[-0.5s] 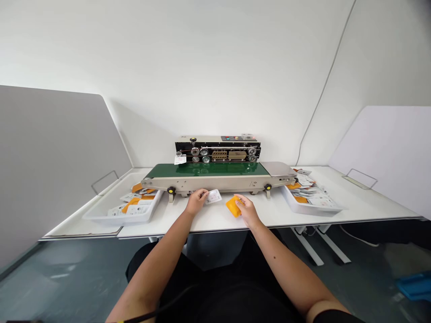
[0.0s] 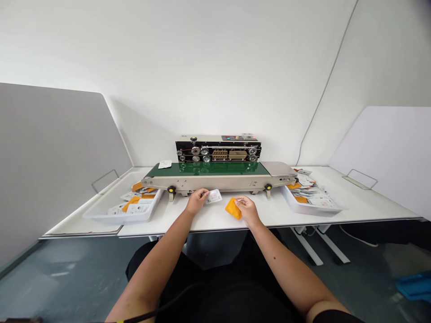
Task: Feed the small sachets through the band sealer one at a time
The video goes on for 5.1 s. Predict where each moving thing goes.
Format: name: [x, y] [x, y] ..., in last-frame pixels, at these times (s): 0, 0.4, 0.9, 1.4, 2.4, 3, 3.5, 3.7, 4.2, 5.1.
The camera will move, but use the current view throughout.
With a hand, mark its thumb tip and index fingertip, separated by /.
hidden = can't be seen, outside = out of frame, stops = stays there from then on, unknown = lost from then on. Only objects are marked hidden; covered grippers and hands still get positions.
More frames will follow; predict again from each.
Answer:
orange sachet: [234, 209] [234, 204] [231, 207] [234, 207] [252, 164] [248, 159] [266, 158] [251, 159] [236, 159] [236, 159]
white printed sachet: [214, 196] [214, 196] [213, 195] [207, 197] [202, 200] [201, 198] [198, 199] [200, 198] [202, 197] [208, 203]
right hand: [236, 201]/[236, 200] [239, 198]/[239, 194] [235, 201]/[235, 196] [238, 202]/[238, 200] [256, 164]/[259, 161] [251, 161]/[254, 158] [266, 160]/[269, 156] [254, 159]/[257, 157] [247, 165]/[249, 159] [225, 202]/[223, 198]

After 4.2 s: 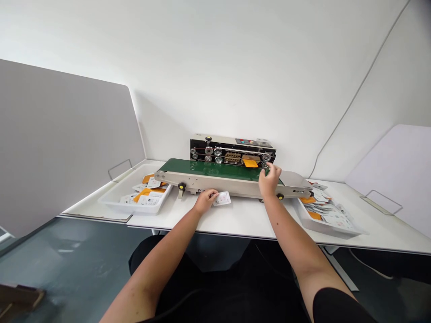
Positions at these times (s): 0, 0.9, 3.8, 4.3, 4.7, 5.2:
white printed sachet: [223, 198] [233, 206] [225, 156] stops
left hand: [218, 194]/[219, 196] [224, 201]/[222, 198] [225, 198]/[222, 200] stops
right hand: [263, 171]/[265, 165] [235, 206]/[234, 201] unknown

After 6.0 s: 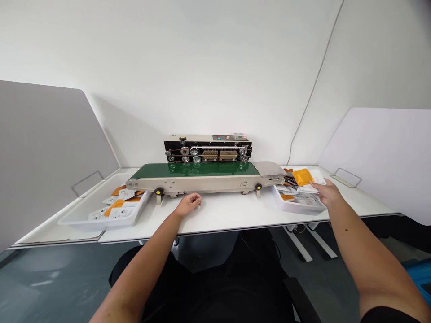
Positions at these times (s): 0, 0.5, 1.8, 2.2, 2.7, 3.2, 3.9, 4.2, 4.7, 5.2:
bunch of white and orange sachets: [306, 179] [290, 178] [210, 207] [207, 207] [211, 206] stops
white printed sachet: hidden hidden hidden hidden [198, 202] [201, 198] [247, 158] [250, 158] [236, 160] [220, 160]
left hand: [203, 199]/[200, 201] [203, 200]/[201, 202] [207, 213]/[210, 199] [204, 205]/[207, 197] [197, 196]/[197, 195] [196, 195]/[190, 196] [193, 194]/[192, 196] [192, 194]/[191, 197] [194, 195]/[192, 197] [203, 208]/[207, 198]
right hand: [308, 183]/[312, 178] [290, 182]/[293, 174] [214, 204]/[214, 194] [210, 211]/[208, 200] [213, 208]/[212, 198] [207, 200]/[207, 186] [246, 161]/[247, 159] [249, 162]/[250, 160] [238, 162]/[240, 159] [214, 199]/[210, 191]

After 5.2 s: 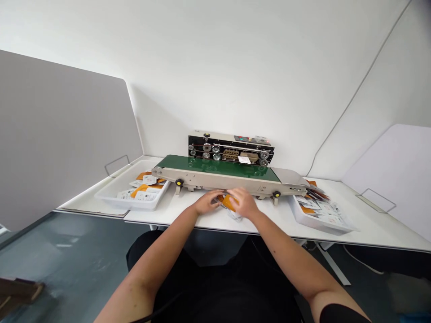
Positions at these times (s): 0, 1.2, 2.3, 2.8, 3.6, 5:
white printed sachet: hidden hidden [250, 165] [267, 166] hidden [224, 157]
left hand: [221, 205]/[226, 196] [223, 201]/[224, 199] [217, 192]/[215, 191] [218, 194]/[215, 194] [217, 194]/[214, 196] [222, 203]/[225, 201]
right hand: [234, 197]/[230, 189] [229, 207]/[228, 197] [254, 169]/[254, 167] [270, 171]/[267, 168] unknown

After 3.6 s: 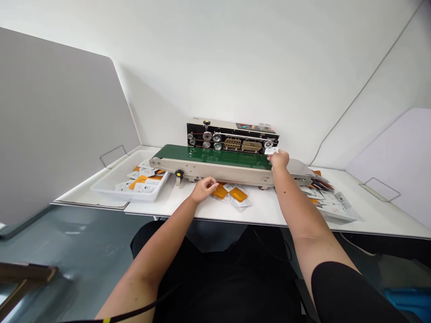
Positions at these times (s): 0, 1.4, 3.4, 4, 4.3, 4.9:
bunch of white and orange sachets: [230, 195] [229, 194] [241, 197] stops
orange sachet: [220, 192] [224, 194] [295, 145] [266, 149] [258, 145] [258, 145]
left hand: [218, 185]/[216, 186] [224, 194]/[227, 191] [222, 190]/[220, 186] [222, 191]/[220, 187] [221, 195]/[222, 189] [224, 195]/[226, 193]

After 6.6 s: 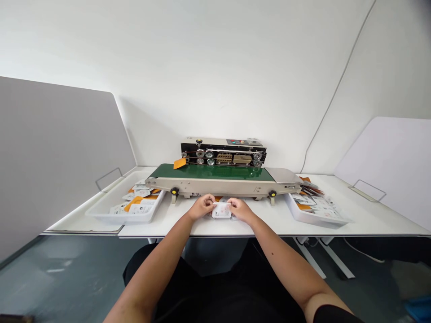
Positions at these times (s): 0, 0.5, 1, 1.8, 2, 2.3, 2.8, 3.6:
white printed sachet: [222, 210] [267, 151] [264, 162] [248, 163] [242, 162] [226, 163] stops
white printed sachet: [210, 213] [210, 213] [210, 213] [210, 213] [210, 213] [210, 213] [220, 211] [219, 214]
right hand: [228, 207]/[226, 208] [273, 157]/[271, 155] [266, 165]/[266, 164] [250, 164]/[251, 163] [248, 162]/[249, 162] [229, 196]/[225, 189] [219, 217]/[216, 204] [221, 206]/[220, 207]

